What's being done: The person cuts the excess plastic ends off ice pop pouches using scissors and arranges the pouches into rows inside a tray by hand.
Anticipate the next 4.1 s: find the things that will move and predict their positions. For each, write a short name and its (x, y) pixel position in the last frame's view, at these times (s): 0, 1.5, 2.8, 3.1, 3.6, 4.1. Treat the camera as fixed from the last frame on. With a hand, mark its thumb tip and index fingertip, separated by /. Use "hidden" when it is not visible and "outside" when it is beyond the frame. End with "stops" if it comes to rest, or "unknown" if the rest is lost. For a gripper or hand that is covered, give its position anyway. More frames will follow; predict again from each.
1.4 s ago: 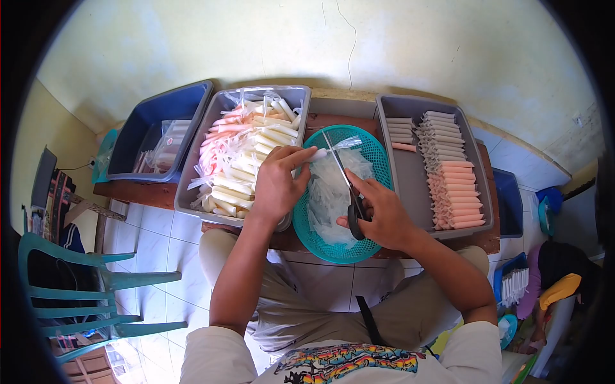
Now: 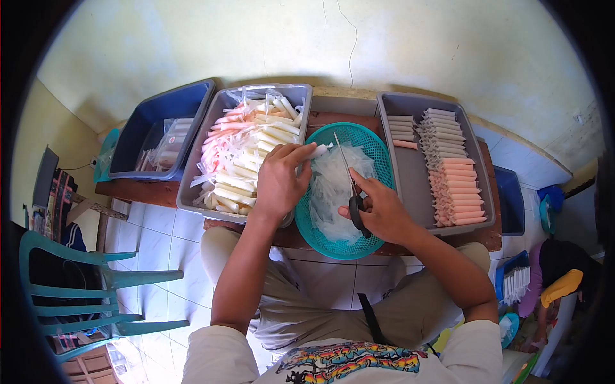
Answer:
black-handled scissors: (354, 192) (338, 189) (365, 215) stops
white ice pop pouch: (313, 154) (321, 152) (438, 145) (446, 138) stops
left hand: (305, 162)/(313, 143) (327, 166)/(321, 127) (435, 148)/(433, 134) (439, 137)/(440, 128) (438, 143)/(438, 134) (438, 147)/(439, 138)
right hand: (338, 214)/(351, 171) (342, 217)/(344, 181) (456, 152)/(456, 145) (464, 146)/(463, 141) (463, 139)/(459, 139) (461, 140)/(457, 139)

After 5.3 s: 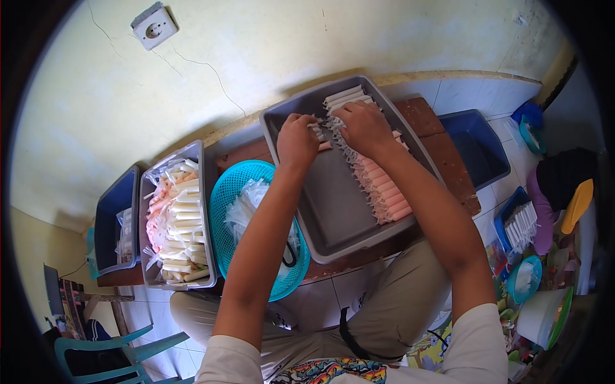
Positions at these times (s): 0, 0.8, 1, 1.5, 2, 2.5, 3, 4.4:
black-handled scissors: (288, 250) (288, 250) (288, 250) (288, 250) (288, 250) (288, 250) (288, 250) (261, 241)
white ice pop pouch: hidden (303, 122) (303, 121) (304, 122) (306, 121) (288, 119) (264, 155) (224, 202)
left hand: (308, 126)/(314, 119) (292, 136)/(293, 138) (293, 136)/(294, 138) (296, 136)/(297, 138) (299, 135)/(299, 129) (290, 120)/(281, 108) (258, 146)/(255, 128) (226, 211)/(219, 194)
right hand: (345, 120)/(338, 114) (316, 131)/(318, 132) (316, 130)/(318, 131) (315, 130)/(316, 130) (314, 128)/(314, 127) (300, 132)/(301, 122) (264, 151)/(265, 141) (265, 257)/(260, 227)

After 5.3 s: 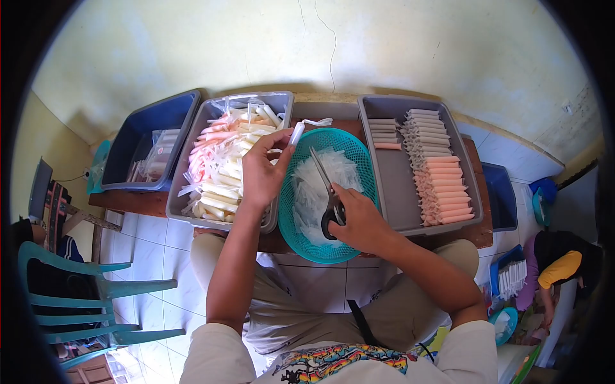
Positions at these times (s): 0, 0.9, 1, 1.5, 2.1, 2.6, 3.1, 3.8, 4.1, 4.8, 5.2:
white ice pop pouch: (294, 138) (297, 154) (298, 155) (300, 154) (304, 147) (312, 155) (353, 142) (444, 138) (439, 142) (435, 144) (443, 149)
left hand: (291, 148)/(291, 131) (288, 160)/(298, 144) (288, 162)/(299, 145) (289, 162)/(300, 147) (299, 161)/(303, 137) (308, 165)/(313, 149) (349, 150)/(343, 134) (434, 140)/(430, 132) (428, 142)/(428, 135) (419, 145)/(421, 138) (428, 155)/(432, 150)
right hand: (332, 225)/(339, 184) (321, 224)/(328, 168) (321, 222)/(328, 167) (322, 223)/(328, 173) (315, 225)/(323, 180) (328, 222)/(321, 185) (366, 185)/(373, 157) (452, 143)/(453, 136) (446, 147)/(447, 140) (444, 148)/(445, 142) (453, 147)/(450, 145)

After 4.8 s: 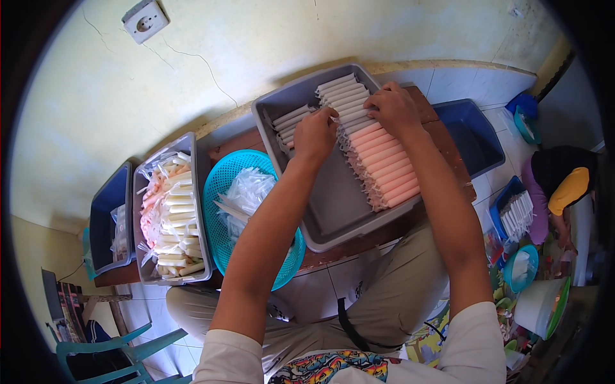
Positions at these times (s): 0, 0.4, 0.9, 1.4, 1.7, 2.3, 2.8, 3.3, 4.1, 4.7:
left hand: (336, 124)/(335, 115) (347, 133)/(350, 124) (355, 144)/(362, 133) (356, 145)/(363, 135) (359, 145)/(361, 130) (368, 163)/(363, 132) (364, 165)/(364, 135) (366, 165)/(366, 134) (291, 160)/(294, 143) (236, 198)/(241, 186)
right hand: (370, 113)/(368, 106) (378, 110)/(373, 108) (391, 122)/(385, 125) (392, 123)/(386, 126) (392, 126)/(388, 124) (377, 156)/(378, 127) (375, 161)/(379, 129) (377, 162)/(380, 129) (320, 154)/(322, 112) (250, 202)/(239, 168)

